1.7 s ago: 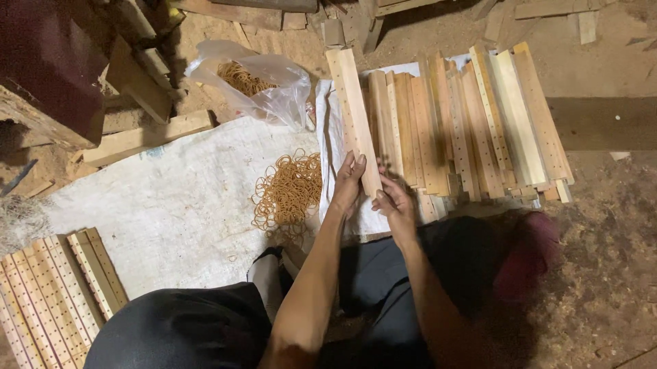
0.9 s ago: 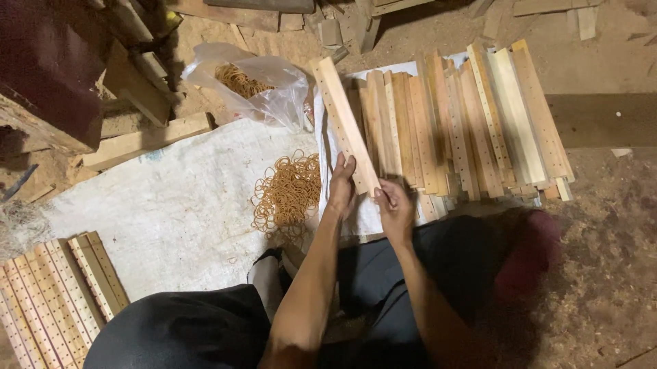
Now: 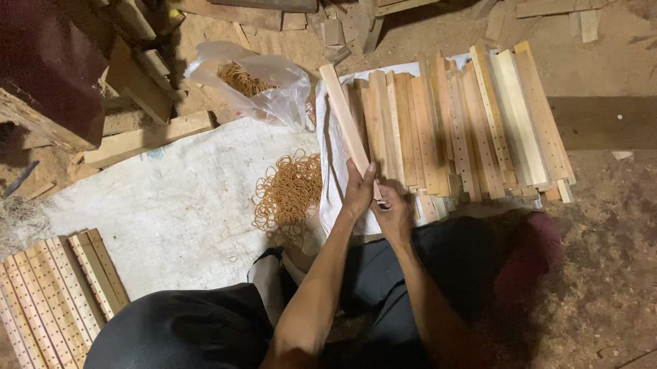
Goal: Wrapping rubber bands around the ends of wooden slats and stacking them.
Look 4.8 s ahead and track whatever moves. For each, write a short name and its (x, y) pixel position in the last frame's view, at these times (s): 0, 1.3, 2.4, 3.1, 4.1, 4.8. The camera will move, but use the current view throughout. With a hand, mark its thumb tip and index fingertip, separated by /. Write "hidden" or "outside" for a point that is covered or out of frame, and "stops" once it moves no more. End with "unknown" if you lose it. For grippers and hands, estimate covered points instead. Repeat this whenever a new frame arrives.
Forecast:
pale wooden slat bundle: (350, 131) (344, 134) (241, 204) (257, 218) (241, 238) (241, 208)
tan rubber band: hidden hidden hidden (301, 183) (264, 197) (255, 193)
left hand: (376, 163)/(365, 157) (338, 104)/(336, 92) (254, 197)/(252, 193) (266, 216)/(262, 215) (275, 227)/(272, 214) (252, 201)/(249, 206)
right hand: (369, 201)/(378, 187) (356, 210)/(359, 194) (301, 200)/(300, 193) (299, 191)/(299, 187) (266, 202)/(268, 206) (283, 201)/(277, 178)

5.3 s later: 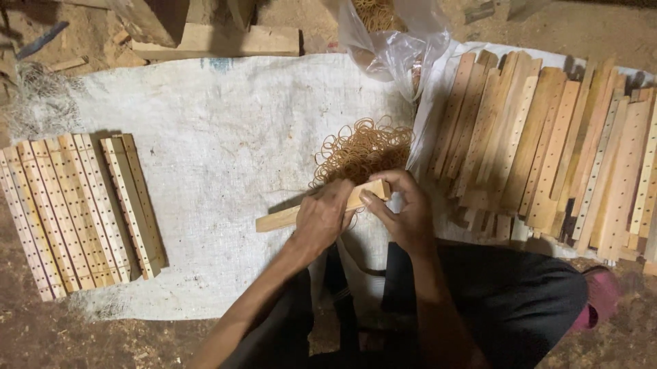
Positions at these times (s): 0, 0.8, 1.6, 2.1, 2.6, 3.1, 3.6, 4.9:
pale wooden slat bundle: (323, 206) (296, 177) (311, 209) (301, 225) (302, 225) (311, 219) (340, 200) (326, 185)
tan rubber band: (382, 190) (226, 159) (258, 232) (250, 259) (255, 262) hidden hidden hidden
tan rubber band: hidden hidden hidden hidden (375, 154) (371, 167) (365, 179) (349, 178)
left hand: (354, 201)/(347, 197) (241, 162)/(253, 153) (344, 213)/(340, 191) (340, 212)/(338, 198) (336, 209)/(337, 189) (346, 204)/(341, 193) (356, 204)/(351, 201) (343, 182)/(340, 171)
right hand: (364, 202)/(374, 176) (358, 203)/(365, 183) (355, 192)/(366, 174) (354, 186)/(355, 174) (373, 156)/(377, 153) (370, 166)/(369, 164) (364, 190)/(364, 196) (376, 203)/(372, 206)

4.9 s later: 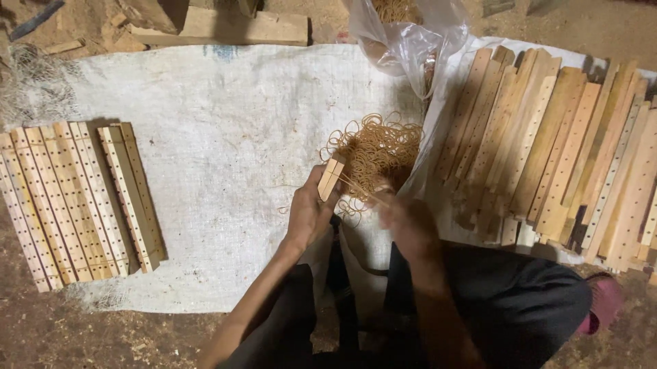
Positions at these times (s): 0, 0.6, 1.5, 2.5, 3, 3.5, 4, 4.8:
pale wooden slat bundle: (326, 190) (319, 213) (326, 183) (322, 216) (356, 203) (348, 188) (296, 167) (180, 215)
tan rubber band: (351, 183) (353, 186) (332, 187) (356, 198) (384, 189) (358, 177) (287, 132) (113, 189)
left hand: (344, 187)/(341, 176) (345, 198)/(339, 187) (338, 187)/(330, 174) (350, 218)/(346, 204) (362, 219)/(362, 201) (346, 209)/(347, 194) (253, 244)/(256, 236) (154, 289)/(145, 292)
right hand: (378, 211)/(374, 213) (359, 196)/(375, 157) (349, 222)/(344, 232) (355, 211)/(364, 181) (371, 199)/(376, 195) (340, 190)/(345, 191) (266, 154)/(280, 158) (112, 208)/(131, 186)

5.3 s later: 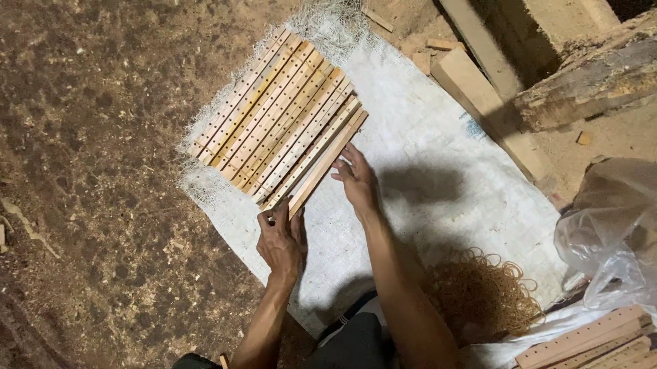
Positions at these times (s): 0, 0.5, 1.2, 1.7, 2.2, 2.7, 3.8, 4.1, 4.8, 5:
pale wooden slat bundle: (326, 164) (366, 117) stops
left hand: (300, 212)/(290, 202) (310, 212)/(307, 202) (412, 223)/(418, 207) (557, 362)/(566, 347) outside outside outside outside outside outside
right hand: (341, 164)/(351, 142) (337, 165)/(344, 144) (421, 216)/(423, 202) (478, 327)/(485, 315) outside outside outside outside outside outside

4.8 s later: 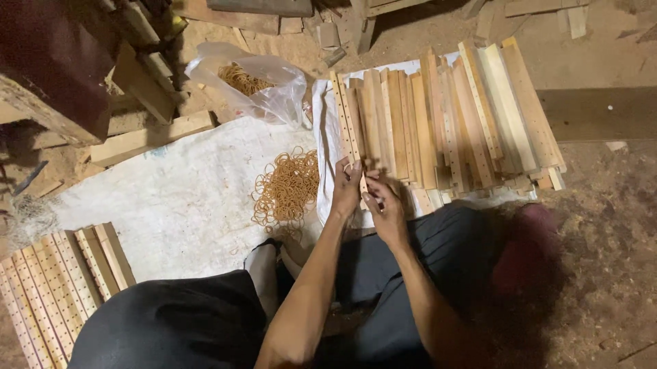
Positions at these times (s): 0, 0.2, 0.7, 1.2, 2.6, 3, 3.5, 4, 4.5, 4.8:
yellowish drilled wooden slat bundle: (349, 139) (353, 138) (357, 130) (310, 122) (244, 218) (247, 214) (276, 191) (257, 205) (275, 167) (280, 173)
tan rubber band: hidden hidden hidden hidden (286, 177) (294, 176) (278, 179) (270, 163) (274, 149) hidden
left hand: (356, 163)/(353, 159) (361, 162)/(360, 157) (364, 163)/(363, 155) (324, 62)/(290, 56) (282, 208)/(284, 191) (285, 199)/(284, 181) (286, 185)/(282, 168) (274, 169)/(268, 158) (279, 159)/(271, 145) (280, 170)/(273, 156)
right hand: (364, 195)/(367, 179) (367, 194)/(370, 178) (362, 200)/(371, 178) (314, 207)/(324, 184) (292, 181)/(290, 177) (303, 184)/(304, 180) (279, 201)/(287, 202) (312, 185)/(298, 198) (278, 148)/(288, 134) (263, 155)/(273, 145)

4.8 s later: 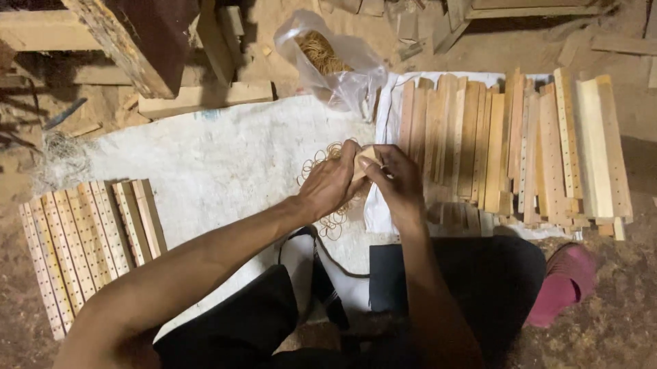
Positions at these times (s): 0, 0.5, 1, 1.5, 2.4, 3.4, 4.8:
yellowish drilled wooden slat bundle: (350, 176) (331, 176) (337, 148) (318, 195) (298, 238) (320, 203) (305, 214)
tan rubber band: hidden hidden hidden (270, 206) (255, 274) hidden hidden
tan rubber band: hidden hidden hidden hidden (343, 198) (339, 193) (334, 186)
left hand: (360, 177)/(356, 159) (374, 145)/(369, 114) (300, 90)/(316, 90) (292, 201)/(249, 177) (328, 219)/(321, 214) (334, 204)/(335, 203) (323, 198)/(318, 184)
right hand: (356, 161)/(363, 149) (375, 165)/(368, 147) (370, 214)/(373, 189) (372, 186)/(375, 175) (347, 199)/(348, 195) (372, 189)/(369, 195) (352, 197)/(362, 168)

